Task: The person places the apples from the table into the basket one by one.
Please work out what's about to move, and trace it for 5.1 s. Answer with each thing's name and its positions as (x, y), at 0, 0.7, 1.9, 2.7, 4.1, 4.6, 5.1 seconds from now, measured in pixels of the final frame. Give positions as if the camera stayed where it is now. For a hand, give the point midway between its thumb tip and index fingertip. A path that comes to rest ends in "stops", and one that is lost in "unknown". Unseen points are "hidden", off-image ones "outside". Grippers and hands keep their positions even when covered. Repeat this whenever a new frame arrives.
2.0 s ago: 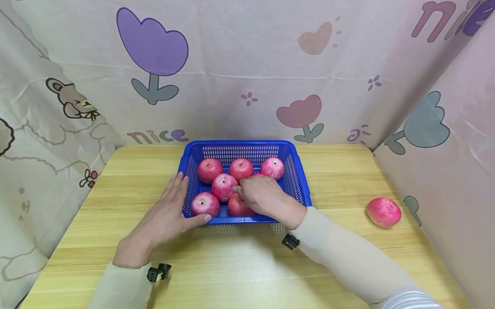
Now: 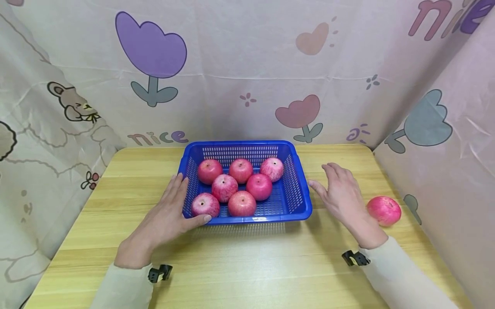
red apple: (384, 211) hidden (373, 202) (366, 196) (307, 169) (285, 180) (278, 187)
right hand: (314, 174) (360, 182) (373, 202) (366, 195) (302, 164) (278, 177) (270, 184)

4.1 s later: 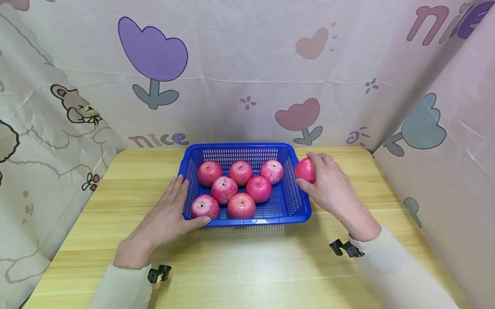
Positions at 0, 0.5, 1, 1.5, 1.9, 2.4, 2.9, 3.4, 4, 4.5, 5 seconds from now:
red apple: (306, 172) (284, 182) (277, 189) (274, 192) (274, 194) (273, 196) (272, 198) (271, 203) stops
right hand: (301, 167) (277, 179) (270, 186) (267, 192) (266, 194) (266, 194) (266, 196) (265, 203) (268, 203) (267, 204) (270, 206)

